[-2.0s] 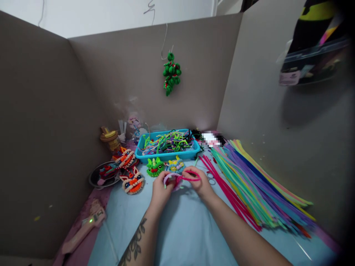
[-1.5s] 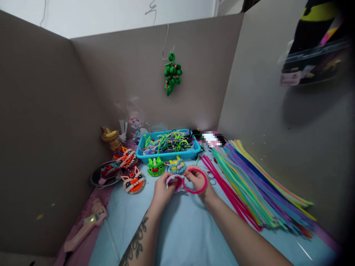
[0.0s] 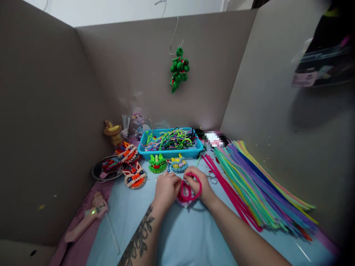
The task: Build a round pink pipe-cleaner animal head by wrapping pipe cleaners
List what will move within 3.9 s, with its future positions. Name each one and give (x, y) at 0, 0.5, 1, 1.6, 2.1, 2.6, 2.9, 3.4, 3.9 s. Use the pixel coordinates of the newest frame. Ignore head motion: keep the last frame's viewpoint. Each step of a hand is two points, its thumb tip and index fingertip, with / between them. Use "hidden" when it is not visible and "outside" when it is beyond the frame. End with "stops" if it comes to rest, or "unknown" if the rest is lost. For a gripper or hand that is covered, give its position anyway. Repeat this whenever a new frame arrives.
hot pink pipe cleaner: (192, 187) (190, 185) (184, 186) (181, 184) (179, 185) (195, 181) (195, 183) (190, 182) (193, 181)
right hand: (187, 174)/(186, 178) (181, 177)/(181, 177) (185, 178)/(184, 182) (184, 178)/(181, 180) (181, 177)/(179, 179) (185, 177)/(186, 179) (183, 179)/(184, 179) stops

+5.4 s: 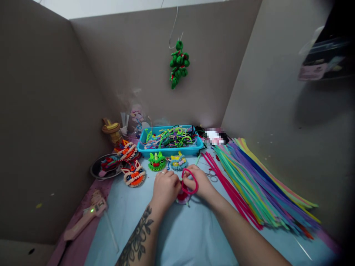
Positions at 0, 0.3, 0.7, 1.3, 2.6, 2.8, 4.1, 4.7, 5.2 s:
round pink and white pipe-cleaner piece: (183, 194) (181, 193) (181, 180) (178, 178) (177, 181) (178, 181) (181, 192) (179, 191) (174, 185)
hot pink pipe cleaner: (190, 183) (177, 185) (171, 184) (170, 189) (173, 191) (177, 190) (196, 177) (195, 171) (207, 161)
left hand: (178, 182)/(177, 185) (178, 181)/(177, 185) (176, 174)/(178, 174) (174, 174)/(177, 171) (178, 176)/(180, 173) (179, 176)/(181, 175) (182, 180)/(185, 181) (181, 179)/(182, 183) (171, 173)/(172, 175)
right hand: (186, 179)/(185, 181) (184, 178)/(181, 180) (185, 174)/(182, 172) (185, 177)/(179, 175) (183, 175)/(183, 178) (184, 175)/(181, 173) (189, 166)/(193, 169) (202, 159)/(205, 165) (219, 153)/(223, 159)

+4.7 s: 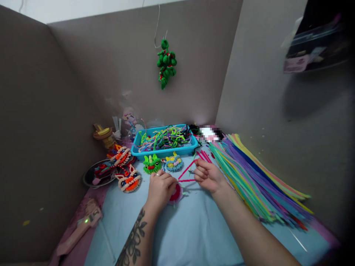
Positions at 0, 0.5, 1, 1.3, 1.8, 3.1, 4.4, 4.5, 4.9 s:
round pink and white pipe-cleaner piece: (174, 193) (169, 187) (176, 196) (176, 197) (175, 207) (176, 185) (174, 198) (174, 197) (171, 194)
hot pink pipe cleaner: (189, 172) (201, 161) (181, 172) (182, 173) (176, 178) (182, 168) (176, 178) (176, 176) (183, 165)
left hand: (176, 181)/(178, 185) (166, 175)/(167, 177) (176, 182)/(177, 183) (176, 184)/(177, 185) (181, 191)/(181, 195) (167, 176)/(168, 179) (173, 187)/(174, 185) (173, 186)/(174, 186) (170, 186)/(167, 180)
right hand: (196, 159)/(199, 165) (212, 152)/(216, 157) (180, 178)/(175, 173) (180, 177)/(176, 173) (179, 188)/(177, 184) (181, 179)/(176, 168) (175, 183)/(175, 186) (176, 182)/(176, 186) (191, 160)/(187, 167)

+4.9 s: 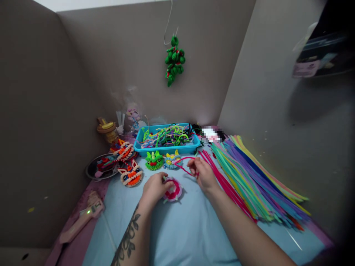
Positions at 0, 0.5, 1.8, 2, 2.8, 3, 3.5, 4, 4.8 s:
hot pink pipe cleaner: (185, 163) (175, 161) (181, 181) (180, 182) (181, 215) (181, 218) outside (181, 244) (184, 236)
left hand: (171, 182)/(168, 176) (169, 167)/(171, 172) (178, 172)/(177, 177) (177, 172)/(178, 176) (179, 200)/(182, 204) (177, 213)/(179, 213) (179, 235)/(180, 239) (176, 237)/(181, 236) (187, 220)/(186, 232)
right hand: (194, 157)/(189, 164) (188, 165)/(185, 169) (183, 168)/(182, 170) (183, 166)/(184, 167) (188, 196)/(181, 198) (184, 208)/(179, 204) (189, 237)/(178, 236) (181, 242)/(188, 245) (191, 219)/(185, 223)

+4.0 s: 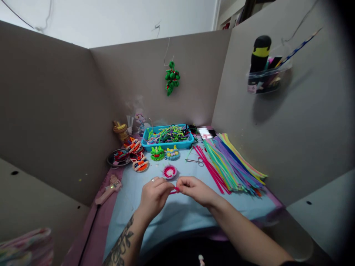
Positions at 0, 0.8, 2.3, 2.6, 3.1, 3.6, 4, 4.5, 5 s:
hot pink pipe cleaner: (174, 191) (178, 193) (171, 184) (172, 190) (171, 177) (170, 178) (171, 176) (172, 172) (177, 167)
left hand: (171, 188)/(175, 189) (179, 185)/(179, 192) (170, 178)/(172, 178) (157, 172)/(158, 174) (145, 172)/(146, 172) (138, 178)/(140, 174) (141, 177)/(142, 175) (139, 174)/(137, 175) (155, 173)/(158, 175)
right hand: (174, 189)/(178, 193) (182, 185)/(179, 187) (171, 181)/(172, 180) (185, 167)/(184, 171) (196, 164)/(197, 166) (197, 168)/(199, 167) (201, 167)/(202, 166) (201, 165)/(206, 167) unknown

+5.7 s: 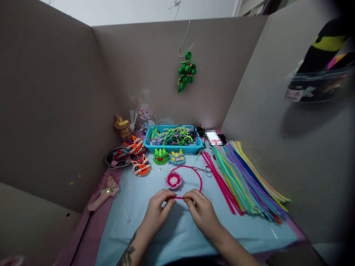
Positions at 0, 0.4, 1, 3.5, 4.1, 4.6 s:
round pink and white pipe-cleaner piece: (174, 180) (174, 180) (174, 180) (175, 180) (180, 141) (178, 140)
hot pink pipe cleaner: (199, 181) (201, 184) (199, 188) hidden (187, 157) (184, 156)
left hand: (175, 200)/(177, 198) (175, 204)/(178, 205) (168, 202)/(169, 207) (171, 190)/(173, 187) (178, 145)/(177, 138) (177, 144)/(178, 142)
right hand: (187, 198)/(182, 201) (187, 197)/(186, 204) (195, 195)/(191, 193) unknown

